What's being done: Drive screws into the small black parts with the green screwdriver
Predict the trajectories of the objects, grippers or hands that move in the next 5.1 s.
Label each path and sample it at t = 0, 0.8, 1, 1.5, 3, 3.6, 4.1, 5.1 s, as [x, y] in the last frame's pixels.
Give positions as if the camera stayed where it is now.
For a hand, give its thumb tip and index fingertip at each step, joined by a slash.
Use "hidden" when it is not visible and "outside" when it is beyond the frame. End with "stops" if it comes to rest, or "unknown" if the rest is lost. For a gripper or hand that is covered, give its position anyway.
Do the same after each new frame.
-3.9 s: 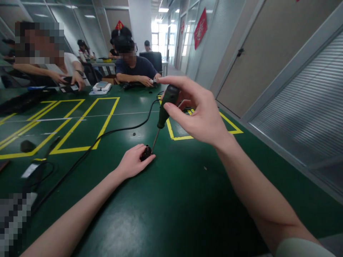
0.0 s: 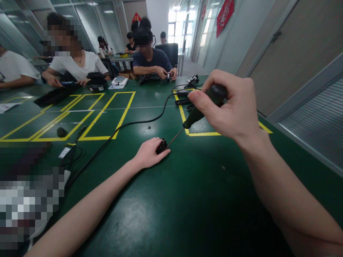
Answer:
green screwdriver: [197, 114] [197, 111] [196, 110] [193, 108] [202, 109] [194, 111] [192, 110] [192, 109]
left hand: [169, 150]/[161, 151] [169, 150]/[161, 152] [168, 150]/[161, 152] [169, 151]/[161, 152] [171, 153]/[162, 151] [170, 153]/[162, 151] [168, 152]/[161, 151] [162, 148]/[159, 148]
right hand: [188, 94]/[200, 102] [190, 88]/[201, 99] [186, 98]/[197, 98] [183, 102]/[191, 97] [195, 93]/[207, 97] [183, 98]/[201, 103] [179, 102]/[199, 103] [182, 102]/[196, 105]

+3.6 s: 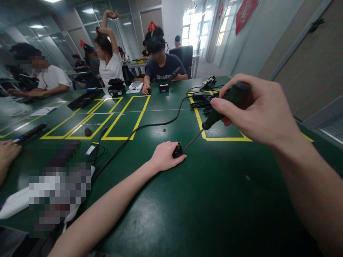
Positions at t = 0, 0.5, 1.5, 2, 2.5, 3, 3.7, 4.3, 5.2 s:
left hand: [185, 156]/[177, 154] [184, 155]/[176, 154] [177, 151]/[174, 150] [178, 152]/[174, 152] stops
right hand: [205, 101]/[225, 105] [201, 105]/[223, 106] [202, 104]/[218, 108] [211, 96]/[217, 109] [215, 107]/[219, 106] [213, 105]/[222, 107] [217, 108]/[222, 107] [209, 98]/[221, 103] [206, 105]/[216, 111]

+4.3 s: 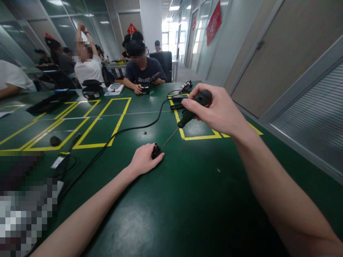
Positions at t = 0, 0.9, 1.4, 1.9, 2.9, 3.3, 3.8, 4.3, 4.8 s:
right hand: [179, 102]/[191, 106] [178, 109]/[187, 113] [182, 110]/[186, 111] [175, 116]/[182, 115] [172, 114]/[182, 116] [177, 115]/[181, 120] [182, 114]/[190, 102] [180, 109]/[189, 110] [180, 111]/[187, 109]

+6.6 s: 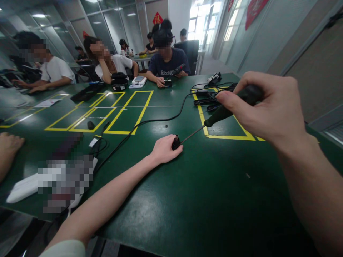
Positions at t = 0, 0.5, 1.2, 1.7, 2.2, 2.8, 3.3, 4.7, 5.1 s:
right hand: [215, 94]/[235, 105] [221, 88]/[229, 102] [217, 100]/[223, 103] [208, 98]/[217, 107] [215, 95]/[224, 106] [210, 97]/[220, 107] [207, 106]/[223, 94] [216, 101]/[222, 103] [204, 106]/[212, 113]

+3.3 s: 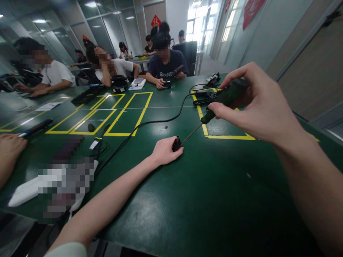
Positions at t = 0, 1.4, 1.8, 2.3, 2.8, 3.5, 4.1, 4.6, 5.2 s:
green screwdriver: [215, 109] [216, 111] [216, 112] [221, 109] [208, 119] [198, 130] [195, 136] [196, 135] [213, 116]
small black plastic part: [176, 144] [177, 144] [176, 144] [176, 144] [140, 122] [115, 126] [118, 130] [119, 129] [127, 125]
left hand: [181, 148]/[176, 149] [182, 148]/[176, 148] [181, 147]/[176, 149] [181, 147]/[174, 148] [147, 124]/[142, 128] [122, 130]/[113, 127] [112, 118]/[119, 123] [116, 120]/[119, 123] [125, 114]/[124, 120]
right hand: [206, 106]/[221, 94] [215, 102]/[220, 104] [203, 107]/[211, 113] [209, 96]/[222, 108] [198, 115]/[208, 120] [203, 131]/[201, 124] [204, 141]/[199, 133] [204, 138]/[199, 132] [206, 108]/[215, 112]

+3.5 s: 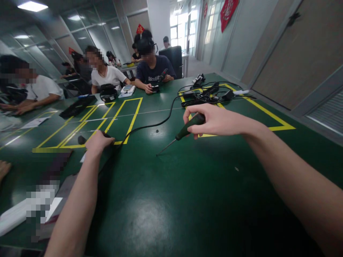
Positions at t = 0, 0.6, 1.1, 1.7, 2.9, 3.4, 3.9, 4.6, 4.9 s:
green screwdriver: [184, 131] [183, 138] [183, 136] [195, 118] [194, 111] [193, 111] [193, 112] [195, 113] [191, 111]
small black plastic part: [107, 136] [110, 140] [111, 138] [118, 134] [166, 145] stops
left hand: [114, 139]/[105, 137] [103, 128]/[111, 132] [107, 130]/[110, 133] [116, 122]/[115, 129] [172, 151]/[174, 143] stops
right hand: [189, 132]/[187, 126] [191, 141]/[187, 135] [191, 139]/[186, 133] [187, 111]/[197, 113] [187, 100]/[201, 105] [187, 100]/[200, 106] [187, 102]/[199, 106] [195, 109]/[198, 105] [185, 107]/[197, 103]

